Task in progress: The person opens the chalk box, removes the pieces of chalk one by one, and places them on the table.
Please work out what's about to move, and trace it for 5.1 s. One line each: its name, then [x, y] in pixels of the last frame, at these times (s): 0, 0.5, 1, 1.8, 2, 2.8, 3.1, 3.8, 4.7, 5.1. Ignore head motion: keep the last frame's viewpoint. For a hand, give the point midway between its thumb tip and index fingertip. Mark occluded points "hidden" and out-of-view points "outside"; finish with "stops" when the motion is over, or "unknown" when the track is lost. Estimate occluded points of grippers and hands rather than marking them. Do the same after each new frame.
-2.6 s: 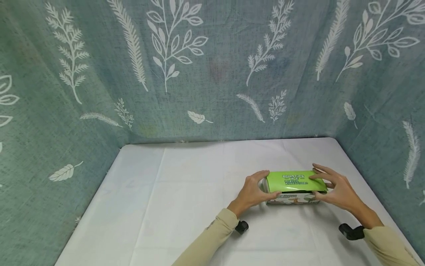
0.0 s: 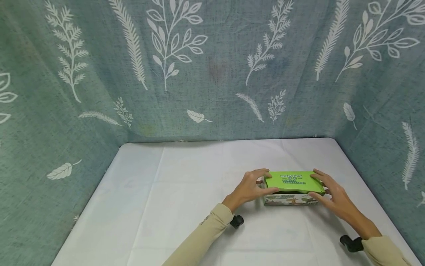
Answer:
left hand: [266, 184] [267, 181] [262, 174] [267, 173] [262, 171] [252, 175] [258, 177] [263, 177] stops
right hand: [301, 183] [304, 178] [309, 179] [309, 176] [313, 173] [323, 180] [318, 184] [311, 177] [311, 178] [307, 179]

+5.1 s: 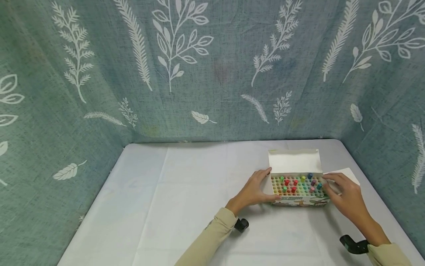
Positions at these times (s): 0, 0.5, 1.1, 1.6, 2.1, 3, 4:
teal green chalk stick: [285, 189] [285, 189] [285, 189] [285, 189] [286, 188] hidden [270, 163]
left hand: [267, 181] [268, 181] [272, 184] [279, 190] [279, 189] [277, 189] [255, 163]
right hand: [314, 181] [305, 180] [303, 183] stops

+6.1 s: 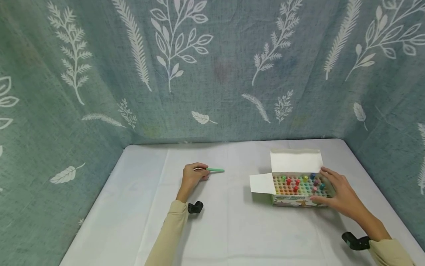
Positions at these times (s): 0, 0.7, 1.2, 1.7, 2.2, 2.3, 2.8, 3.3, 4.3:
left hand: [201, 169] [198, 171] [207, 164] [226, 162] [242, 161] [247, 163] [266, 171] [277, 177] [278, 177]

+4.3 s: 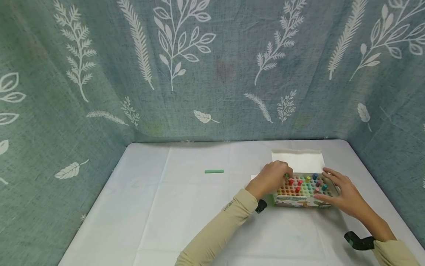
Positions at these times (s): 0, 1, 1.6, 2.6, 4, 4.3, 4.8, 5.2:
lime green chalk stick: [286, 177] [284, 175] [278, 171] [251, 167] [223, 169] [217, 170] [211, 174] [212, 176]
left hand: [279, 177] [280, 169] [268, 166] [235, 163] [209, 169] [204, 171] [197, 174] [198, 175]

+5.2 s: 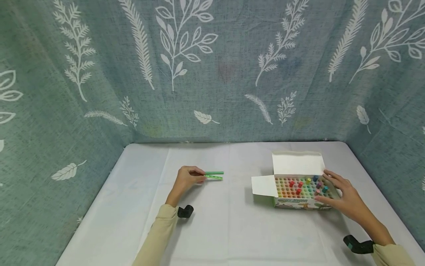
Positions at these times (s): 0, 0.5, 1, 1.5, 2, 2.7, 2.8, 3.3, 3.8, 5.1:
red chalk stick: [291, 183] [291, 183] [291, 183] [291, 183] [291, 183] [291, 183] [291, 183] [291, 183] [292, 182] [287, 170]
left hand: [198, 176] [198, 178] [201, 177] [210, 170] [223, 170] [253, 173] [257, 173] [280, 179] [284, 185] [279, 167]

